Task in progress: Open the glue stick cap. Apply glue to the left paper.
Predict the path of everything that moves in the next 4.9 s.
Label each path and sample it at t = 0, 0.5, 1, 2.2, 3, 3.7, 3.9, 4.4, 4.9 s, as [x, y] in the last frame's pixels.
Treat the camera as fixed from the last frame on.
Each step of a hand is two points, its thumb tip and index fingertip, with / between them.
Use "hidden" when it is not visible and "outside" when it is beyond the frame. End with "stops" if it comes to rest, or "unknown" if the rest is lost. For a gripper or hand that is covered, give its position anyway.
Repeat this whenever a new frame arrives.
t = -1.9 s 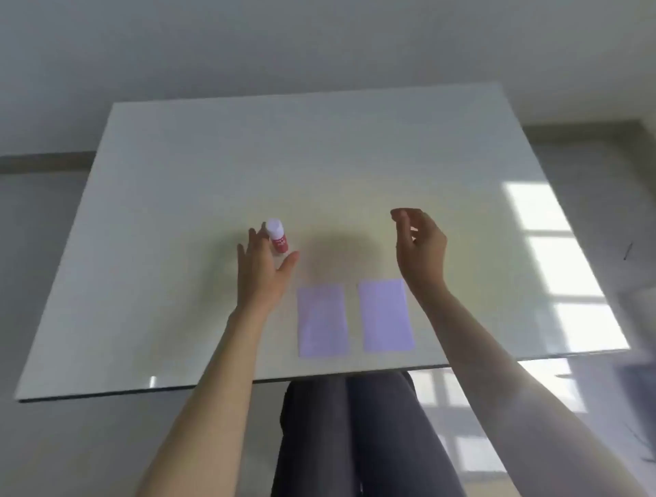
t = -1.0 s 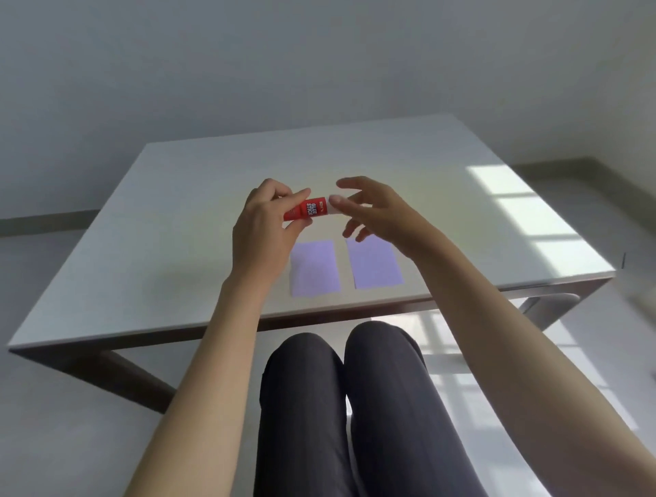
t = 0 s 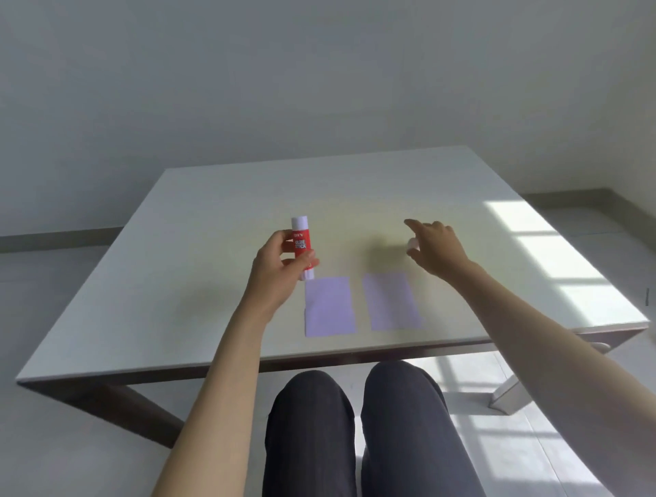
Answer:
red glue stick: [302, 246] [311, 233] [322, 238] [353, 239] [318, 301] [341, 289] [345, 288] [365, 285] [343, 275]
left hand: [313, 250]/[307, 238] [319, 226]/[305, 228] [333, 232]/[320, 230] [325, 277]/[317, 237] [318, 321]/[307, 270] [315, 324]/[308, 272] stops
right hand: [414, 247]/[410, 222] [337, 246]/[331, 245] [345, 247]/[334, 260] [366, 237]/[361, 244] [308, 304]/[311, 306] [328, 290]/[329, 286] [333, 294]/[333, 292] [355, 289]/[355, 288] [335, 280]/[335, 277]

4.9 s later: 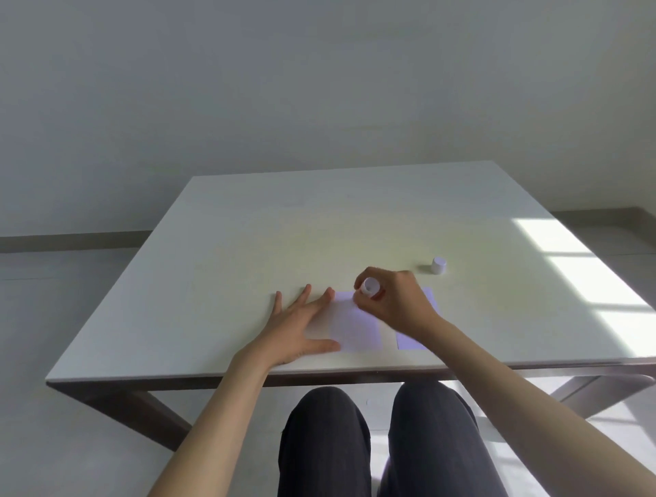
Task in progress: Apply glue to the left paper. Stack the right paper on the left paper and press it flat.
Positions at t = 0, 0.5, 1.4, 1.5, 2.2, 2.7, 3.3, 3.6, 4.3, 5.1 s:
red glue stick: [369, 290] [379, 272] [296, 250] [298, 252] [305, 260] stops
purple paper sheet: [355, 322] [355, 322] [355, 322] [355, 322] [389, 301] [420, 293] [436, 305] [440, 306] [438, 314] [394, 312]
left hand: [339, 342]/[331, 286] [337, 341]/[328, 284] [297, 251]/[298, 263] [298, 252]/[300, 264] [304, 250]/[279, 236] [385, 303]/[376, 303] [394, 308]/[381, 301] [397, 312]/[383, 302] [396, 313]/[397, 287] [371, 335]/[366, 289]
right hand: [361, 295]/[361, 292] [383, 268]/[380, 265] [346, 354]/[343, 324] [341, 357]/[336, 327] [403, 308]/[404, 316] [423, 321]/[433, 330] [447, 327]/[449, 336] [449, 332]/[450, 339] [449, 332]/[434, 308] [369, 347]/[360, 310]

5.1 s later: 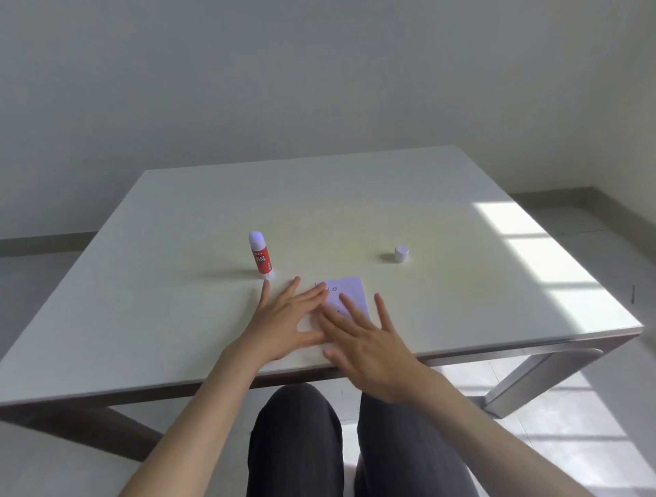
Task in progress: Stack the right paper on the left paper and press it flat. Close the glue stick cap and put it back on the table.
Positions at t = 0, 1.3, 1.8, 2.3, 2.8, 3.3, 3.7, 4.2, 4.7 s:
red glue stick: [261, 256] [261, 256] [261, 256] [261, 256] [261, 256] [273, 252] [315, 261] stops
left hand: [333, 330]/[328, 282] [333, 333]/[326, 282] [331, 333]/[326, 283] [332, 334]/[327, 282] [313, 300]/[316, 271] [278, 247]/[282, 266] [314, 252]/[322, 248] [322, 255]/[324, 256] [320, 252]/[318, 254]
right hand: [329, 343]/[321, 305] [330, 344]/[330, 297] [353, 320]/[348, 282] [324, 348]/[319, 301] [347, 312]/[352, 268] [359, 294]/[360, 257] [333, 272]/[312, 296] [347, 267]/[312, 295] [341, 267]/[307, 298]

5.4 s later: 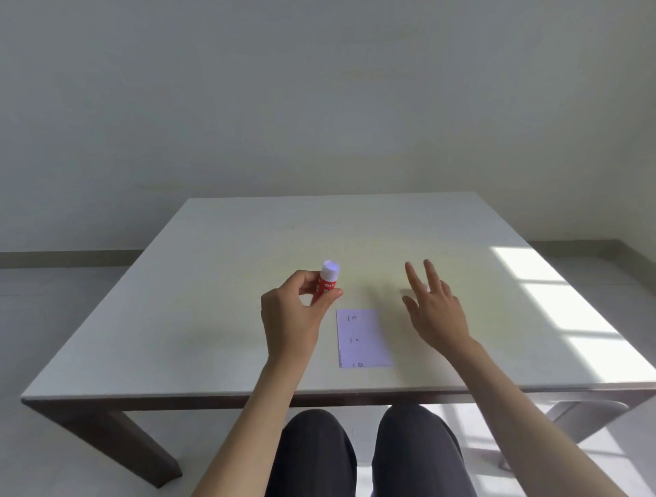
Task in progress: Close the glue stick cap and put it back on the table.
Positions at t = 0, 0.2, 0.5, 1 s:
red glue stick: [326, 284] [328, 292] [335, 296] [334, 313]
white glue stick cap: [394, 283] [384, 281] [369, 277] [353, 304]
left hand: [339, 286]/[328, 282] [341, 288]/[333, 275] [352, 298]/[343, 281] [349, 324]/[338, 310]
right hand: [406, 295]/[411, 263] [420, 304]/[404, 290] [367, 281]/[367, 269] [349, 291]/[358, 303]

